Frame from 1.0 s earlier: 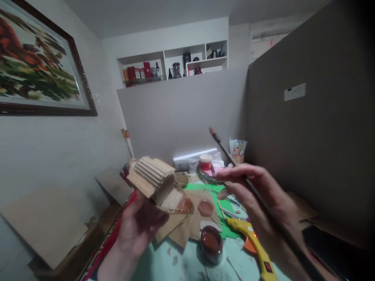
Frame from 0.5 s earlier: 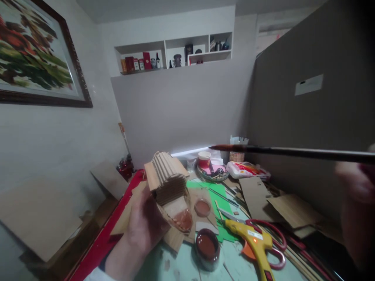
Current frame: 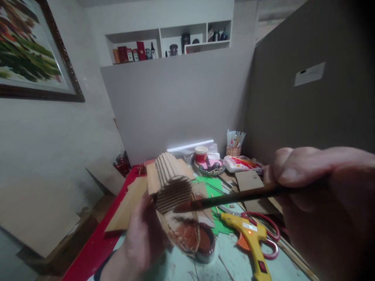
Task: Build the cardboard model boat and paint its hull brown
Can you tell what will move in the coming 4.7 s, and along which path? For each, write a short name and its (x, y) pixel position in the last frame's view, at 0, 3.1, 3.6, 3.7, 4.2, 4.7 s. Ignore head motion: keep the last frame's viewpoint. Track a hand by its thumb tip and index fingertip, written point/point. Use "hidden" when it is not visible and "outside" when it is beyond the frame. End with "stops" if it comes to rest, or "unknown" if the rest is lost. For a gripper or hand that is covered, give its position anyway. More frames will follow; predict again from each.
cardboard model boat: (174, 199) hidden (182, 215) (182, 213) (183, 211) (186, 216)
long dark-handled paintbrush: hidden (300, 205) (297, 197) (298, 196) (301, 206) (292, 199)

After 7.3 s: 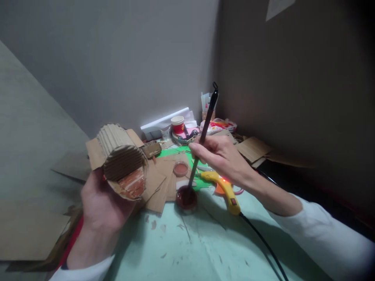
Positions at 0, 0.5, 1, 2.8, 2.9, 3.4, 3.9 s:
cardboard model boat: (120, 160) (120, 160) (134, 165) (166, 190) (166, 190) (172, 187) (164, 189)
long dark-handled paintbrush: (202, 140) (201, 143) (204, 138) (271, 117) (272, 116) (277, 112) (277, 113)
left hand: (106, 163)/(127, 148) (109, 163)/(129, 148) (121, 166)/(138, 154) (153, 175)/(175, 166) (154, 176)/(175, 166) (163, 180)/(179, 167) (153, 181)/(169, 168)
right hand: (190, 145)/(203, 160) (190, 143)/(207, 156) (195, 128)/(206, 144) (262, 98)/(259, 133) (263, 98)/(261, 131) (256, 103)/(255, 137) (265, 95)/(269, 134)

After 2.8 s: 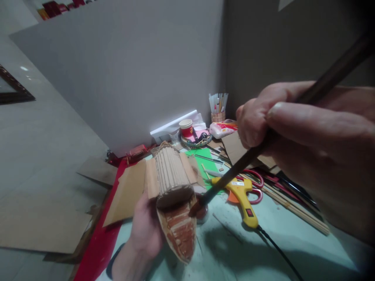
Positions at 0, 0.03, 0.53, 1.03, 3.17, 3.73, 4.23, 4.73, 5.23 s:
cardboard model boat: (174, 197) (174, 197) (180, 195) (173, 196) (178, 194) (180, 192) (175, 193) (173, 190) (177, 190)
long dark-handled paintbrush: (275, 131) (276, 130) (281, 127) (280, 128) (284, 125) (286, 122) (278, 133) (282, 117) (291, 106)
left hand: (162, 182)/(183, 172) (162, 182)/(183, 172) (171, 187)/(186, 175) (162, 187)/(177, 174) (162, 180)/(177, 168) (161, 183)/(175, 170) (161, 183)/(178, 173) (164, 186)/(183, 182) (170, 185)/(184, 175)
right hand: (264, 111)/(264, 147) (265, 110)/(266, 145) (258, 117)/(258, 153) (267, 109)/(273, 150) (257, 120)/(270, 159) (247, 121)/(264, 158) (258, 111)/(265, 147) (243, 116)/(248, 146) (233, 124)/(252, 156)

